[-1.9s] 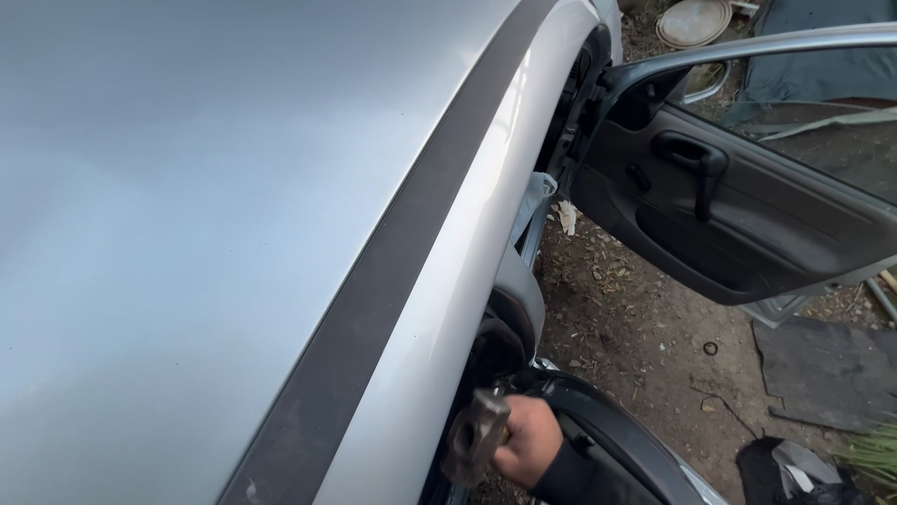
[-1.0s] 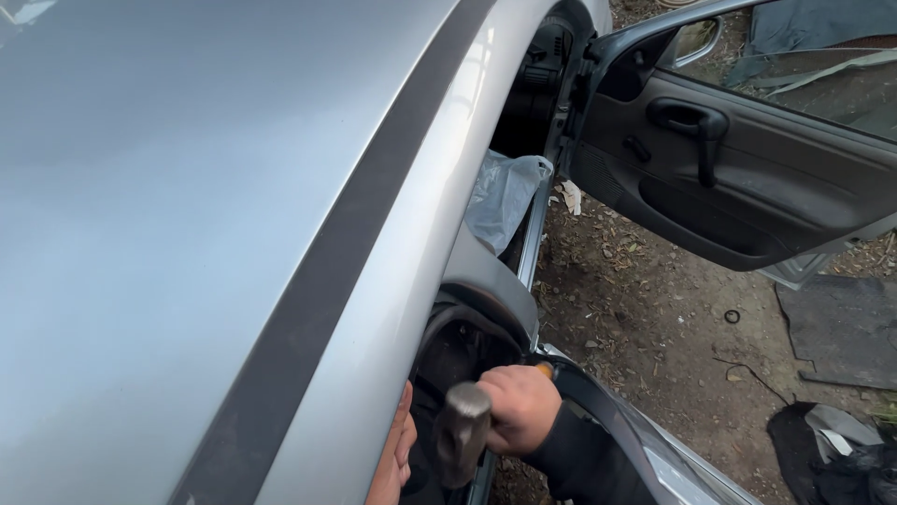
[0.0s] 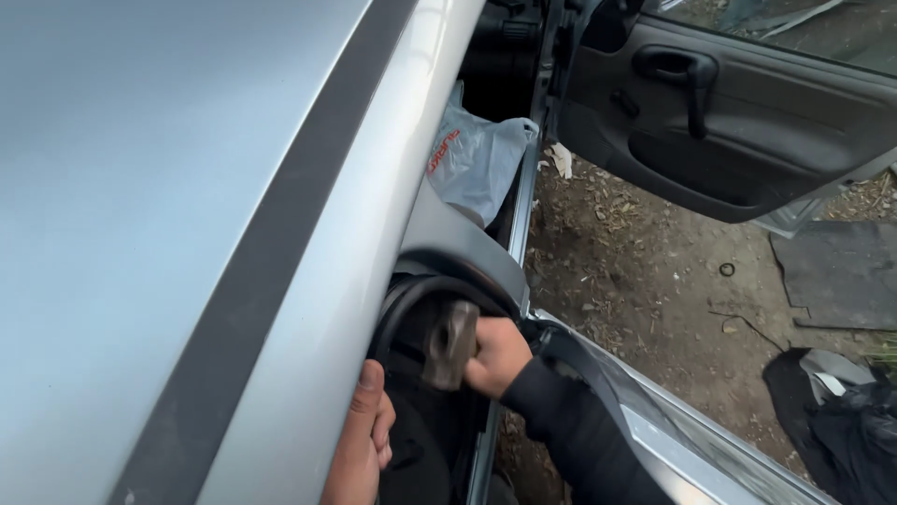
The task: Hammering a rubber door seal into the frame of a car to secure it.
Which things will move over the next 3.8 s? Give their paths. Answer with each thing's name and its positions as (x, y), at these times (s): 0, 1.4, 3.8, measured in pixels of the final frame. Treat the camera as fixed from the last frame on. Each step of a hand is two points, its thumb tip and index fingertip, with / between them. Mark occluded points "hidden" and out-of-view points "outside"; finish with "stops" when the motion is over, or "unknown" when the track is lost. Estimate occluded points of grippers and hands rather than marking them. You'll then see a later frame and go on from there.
small sledge hammer with yellow handle: (454, 345) (448, 362) (451, 347)
left hand: (369, 354)/(377, 375) (386, 348)/(402, 361) unknown

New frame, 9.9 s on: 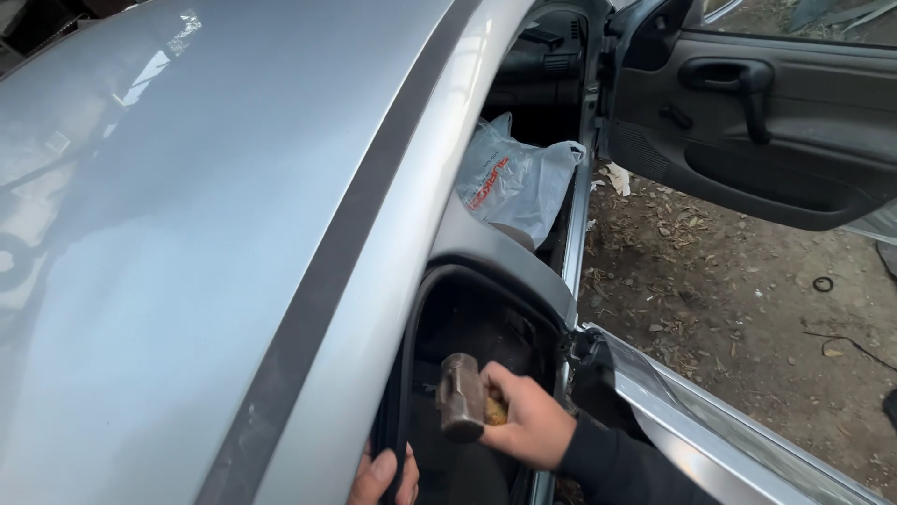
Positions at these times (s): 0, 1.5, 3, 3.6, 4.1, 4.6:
small sledge hammer with yellow handle: (471, 401) (447, 318) (494, 396) (457, 366) stops
black rubber door seal: (409, 344) (409, 349) (393, 352) (382, 362) (387, 349) (378, 361)
left hand: (390, 463)/(402, 440) (392, 409)/(414, 428) (355, 409)/(373, 410) (357, 446)/(359, 415) (362, 438)/(361, 401) (364, 435)/(368, 401)
right hand: (466, 423)/(469, 390) (432, 325)/(436, 312) (499, 357)/(478, 385) (435, 339)/(450, 353) (432, 339)/(452, 357) (431, 345)/(449, 361)

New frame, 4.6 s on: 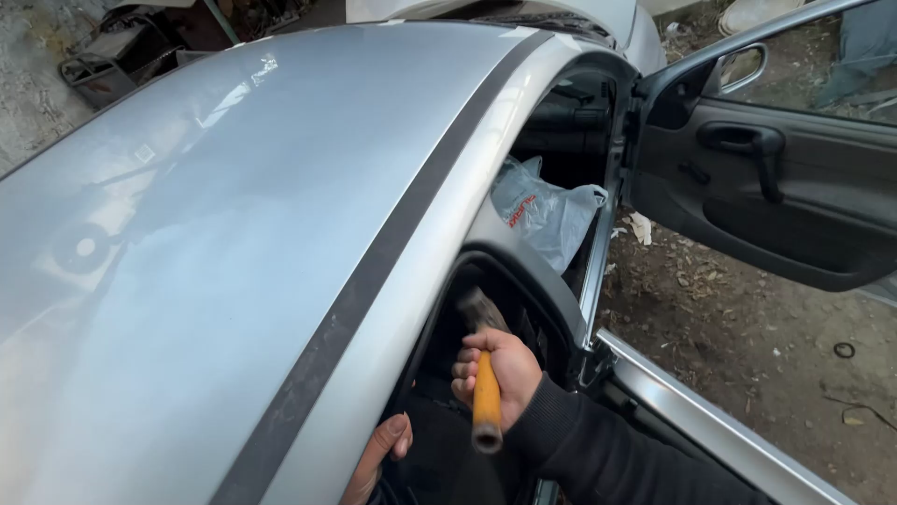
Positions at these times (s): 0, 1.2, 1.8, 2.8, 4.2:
small sledge hammer with yellow handle: (485, 361) (495, 384) (481, 389) (461, 395) (488, 330)
black rubber door seal: (419, 348) (412, 368) (414, 364) (409, 375) (402, 361)
left hand: (402, 410)/(405, 385) (377, 432)/(395, 424) (373, 415)/(388, 415) (379, 414)/(390, 418) (372, 424)/(379, 436)
right hand: (467, 338)/(482, 352) (476, 405)/(478, 384) (466, 403)/(471, 391) (440, 395)/(460, 408) (469, 313)/(491, 328)

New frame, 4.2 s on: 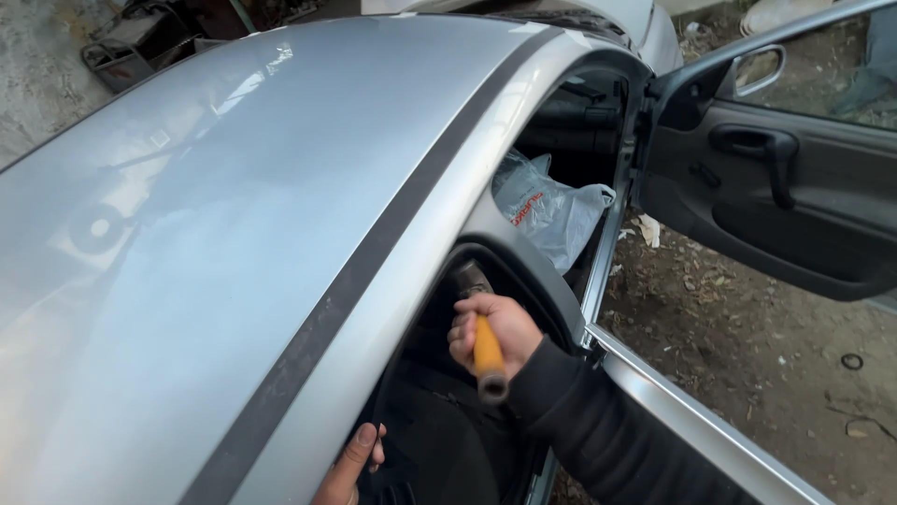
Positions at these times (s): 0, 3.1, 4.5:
small sledge hammer with yellow handle: (482, 325) (470, 378) (602, 448)
black rubber door seal: (398, 358) (411, 368) (400, 401)
left hand: (369, 422)/(377, 434) (379, 433)/(389, 438) (385, 496)/(348, 469)
right hand: (463, 308)/(485, 323) (473, 403)/(475, 383) (606, 481)/(592, 450)

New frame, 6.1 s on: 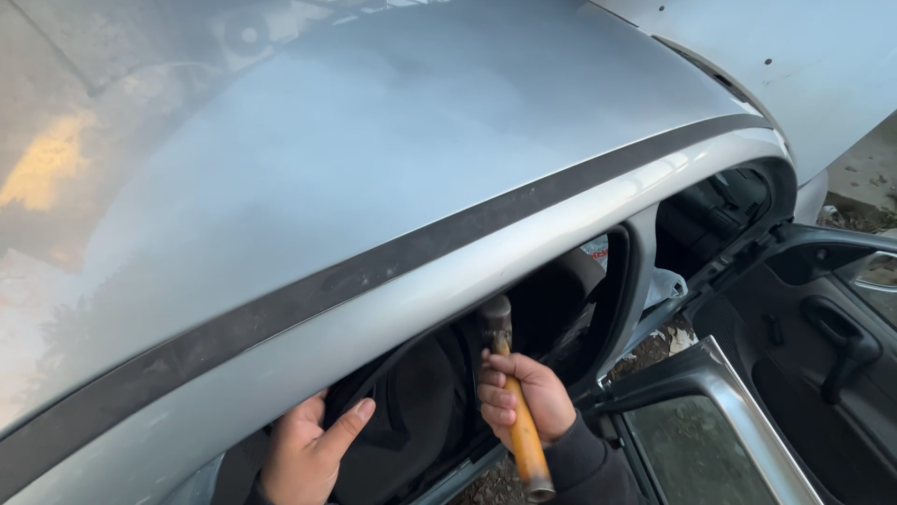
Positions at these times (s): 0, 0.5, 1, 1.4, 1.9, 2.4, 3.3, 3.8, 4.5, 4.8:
small sledge hammer with yellow handle: (509, 379) (520, 393) (522, 404) (514, 404) (496, 378) (527, 357) (505, 366) (493, 377) (483, 385) (499, 382)
left hand: (366, 407)/(354, 360) (375, 405)/(360, 364) (370, 397)/(362, 364) (357, 395)/(346, 358) (353, 398)/(339, 350) (355, 397)/(340, 346) (363, 391)/(360, 355) (374, 391)/(367, 356) (376, 382)/(369, 347) (388, 414)/(373, 372)
right hand: (499, 359)/(499, 372) (511, 375)/(511, 384) (515, 388)/(518, 401) (502, 377)/(504, 387) (481, 348)/(484, 360) (515, 323)/(518, 335) (492, 342)/(497, 356) (476, 351)/(486, 368) (467, 356)/(479, 375) (483, 357)/(496, 370)

